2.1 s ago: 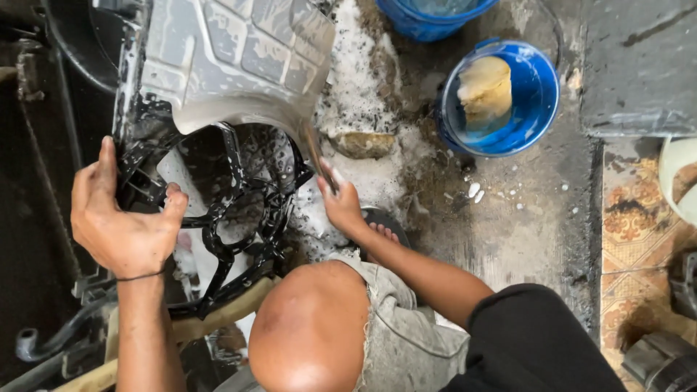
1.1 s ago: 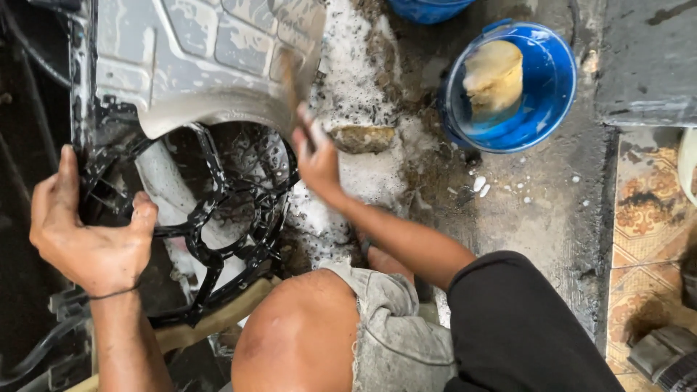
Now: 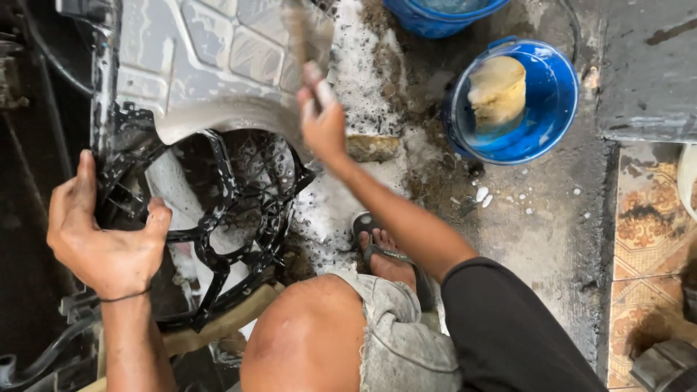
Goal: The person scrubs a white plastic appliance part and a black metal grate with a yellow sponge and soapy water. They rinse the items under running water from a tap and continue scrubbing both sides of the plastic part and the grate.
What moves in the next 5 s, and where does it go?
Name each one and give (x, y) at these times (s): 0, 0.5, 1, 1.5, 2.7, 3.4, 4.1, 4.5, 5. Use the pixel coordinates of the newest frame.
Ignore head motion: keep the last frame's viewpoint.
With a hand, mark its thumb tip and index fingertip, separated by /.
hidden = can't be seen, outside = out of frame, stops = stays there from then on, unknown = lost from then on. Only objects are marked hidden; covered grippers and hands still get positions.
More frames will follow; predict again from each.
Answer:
gray and black fan shroud with beige tank: (202, 156) (205, 154) (206, 143) (204, 155) (190, 153) (183, 159) (182, 156) (175, 166) (183, 166)
wooden-handled scrub brush: (303, 52) (314, 49) (304, 28) (261, 14) (173, 75) (192, 95) (236, 120) (250, 132) (267, 154)
left hand: (155, 197)/(80, 155) (160, 203)/(85, 157) (163, 201)/(85, 151) (161, 203)/(80, 153) (138, 194)/(70, 148) (128, 192)/(52, 149) (133, 199)/(62, 150) (130, 209)/(47, 163) (129, 205)/(50, 157)
right hand: (303, 95)/(311, 65) (304, 89)/(313, 62) (302, 73)/(311, 47) (268, 63)/(280, 24) (232, 101)/(231, 91) (246, 134)/(230, 106) (309, 141)/(271, 117) (314, 149)/(281, 119) (305, 184)/(297, 145)

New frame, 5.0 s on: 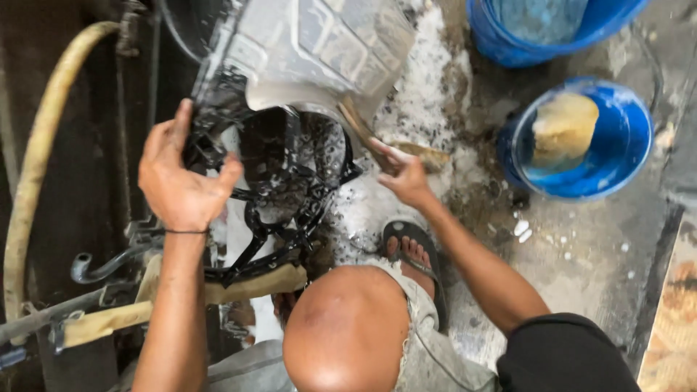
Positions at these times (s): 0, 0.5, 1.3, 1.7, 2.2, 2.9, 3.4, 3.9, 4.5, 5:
gray and black fan shroud with beige tank: (281, 133) (288, 119) (284, 128) (285, 129) (280, 123) (295, 143) (300, 135) (301, 139) (310, 141) (302, 137)
wooden-handled scrub brush: (365, 136) (375, 137) (382, 166) (397, 147) (461, 205) stops
large yellow sponge: (564, 130) (564, 130) (564, 130) (564, 130) (564, 130) (594, 135) (287, 18) (401, 53) (430, 49) (400, 40)
left hand: (228, 157)/(187, 100) (239, 149)/(195, 93) (233, 151)/(195, 102) (232, 155)/(197, 109) (234, 156)/(187, 98) (249, 165)/(201, 110) (255, 170)/(206, 108) (261, 171)/(212, 111) (268, 174)/(219, 118) (257, 172)/(218, 119)
right hand: (370, 176)/(371, 139) (356, 181)/(366, 148) (362, 192)/(374, 160) (369, 181)/(385, 154) (537, 186)/(555, 153) (579, 154)/(627, 108) (318, 56)/(331, 6) (397, 73)/(413, 56) (426, 65)/(427, 63) (408, 49)/(409, 49)

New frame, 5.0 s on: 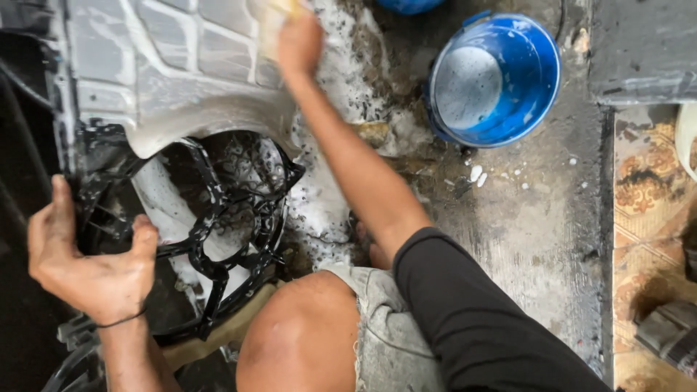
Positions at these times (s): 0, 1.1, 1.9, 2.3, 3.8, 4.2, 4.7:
gray and black fan shroud with beige tank: (180, 166) (190, 172) (170, 178) (176, 169) (194, 183) (199, 167) (152, 208)
large yellow sponge: (277, 22) (125, 36) (184, 39) (241, 79) (447, 24) (77, 125) (141, 71)
left hand: (139, 221)/(59, 181) (148, 218)/(68, 179) (128, 218)/(39, 179) (131, 217)/(38, 177) (127, 196)/(138, 186) (99, 165)/(132, 151) (75, 218)/(101, 180)
right hand: (289, 29)/(291, 28) (159, 7)/outside (203, 41)/(199, 9) (270, 107)/(266, 74) (455, 27)/outside (182, 97)/(123, 62) (232, 60)/(217, 41)

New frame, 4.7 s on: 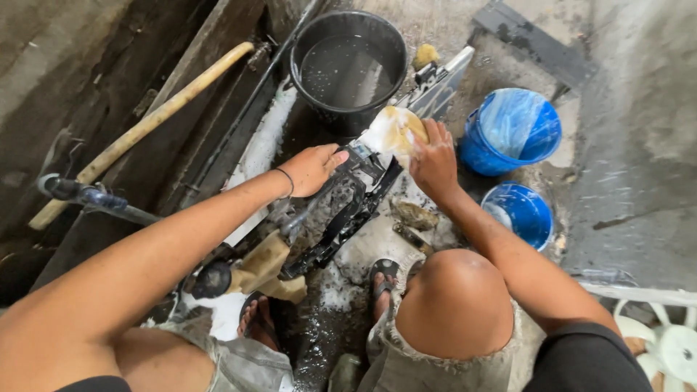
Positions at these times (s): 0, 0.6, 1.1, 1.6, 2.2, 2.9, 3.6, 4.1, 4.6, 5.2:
gray and black fan shroud with beige tank: (359, 176) (344, 195) (340, 198) (343, 186) (367, 153) (356, 194) (355, 154) (358, 127) (355, 120) (350, 129)
large yellow sponge: (399, 131) (394, 141) (341, 159) (343, 134) (304, 174) (349, 167) (417, 158) (361, 174) (374, 126) (362, 125)
left hand: (347, 155)/(337, 152) (337, 158)/(343, 172) (337, 154)/(347, 160) (344, 146)/(347, 147) (341, 117)/(350, 128) (353, 150)/(369, 136) (337, 128)/(345, 131) (327, 98)/(329, 104) stops
right hand: (415, 152)/(413, 142) (407, 162)/(394, 138) (349, 185)/(348, 157) (346, 166)/(347, 151) (319, 201)/(329, 193) (365, 186)/(361, 165) (401, 172)/(418, 154) (364, 181)/(376, 168) (380, 144)/(382, 117) (366, 144)/(367, 123)

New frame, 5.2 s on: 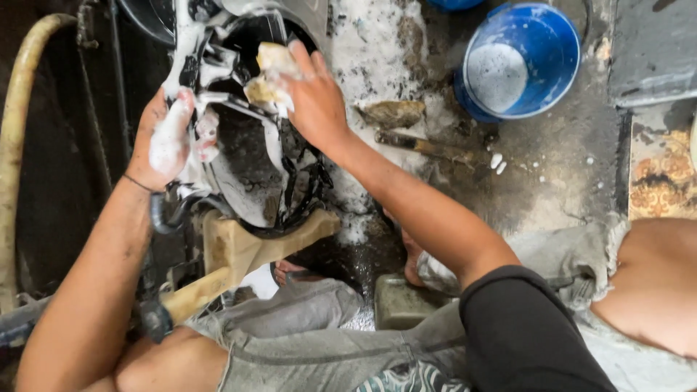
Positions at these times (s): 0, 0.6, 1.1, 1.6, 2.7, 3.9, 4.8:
gray and black fan shroud with beige tank: (248, 111) (245, 94) (239, 100) (246, 88) (254, 83) (253, 40) (276, 27)
large yellow sponge: (272, 76) (309, 116) (340, 156) (519, 51) (222, 195) (219, 161) (291, 151)
left hand: (191, 91)/(197, 91) (178, 90)/(190, 90) (180, 87)/(178, 96) (187, 71)/(177, 86) (224, 42)/(228, 62) (222, 9)/outside outside
right hand: (294, 99)/(276, 70) (312, 134)/(312, 104) (356, 152)/(353, 148) (517, 39)/(524, 42) (259, 218)/(227, 197) (260, 181)/(224, 161) (294, 189)/(317, 137)

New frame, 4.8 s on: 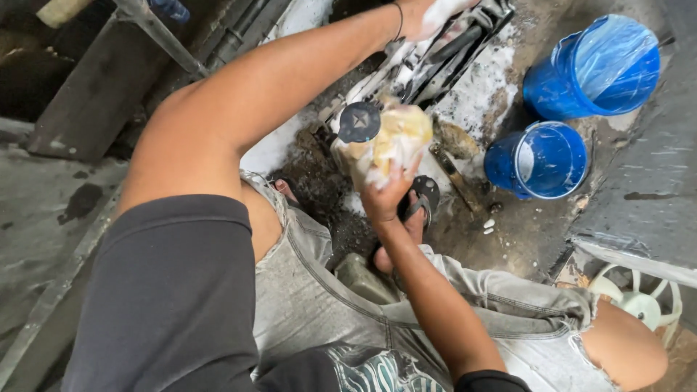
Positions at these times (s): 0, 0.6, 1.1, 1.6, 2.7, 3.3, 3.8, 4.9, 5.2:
gray and black fan shroud with beige tank: (446, 49) (461, 50) (474, 52) hidden (544, 81) (384, 51) (399, 25) (401, 82) (400, 85)
large yellow sponge: (397, 139) (404, 112) (439, 159) (631, 178) (632, 144) (552, 177) (494, 183) (465, 192) (456, 190)
right hand: (378, 169)/(421, 146) (383, 134)/(407, 117) (432, 178)/(446, 160) (618, 186)/(648, 164) (614, 171)/(648, 123) (552, 183)/(581, 170) (484, 202)/(497, 186) (463, 201)/(470, 190) (452, 194)/(453, 192)

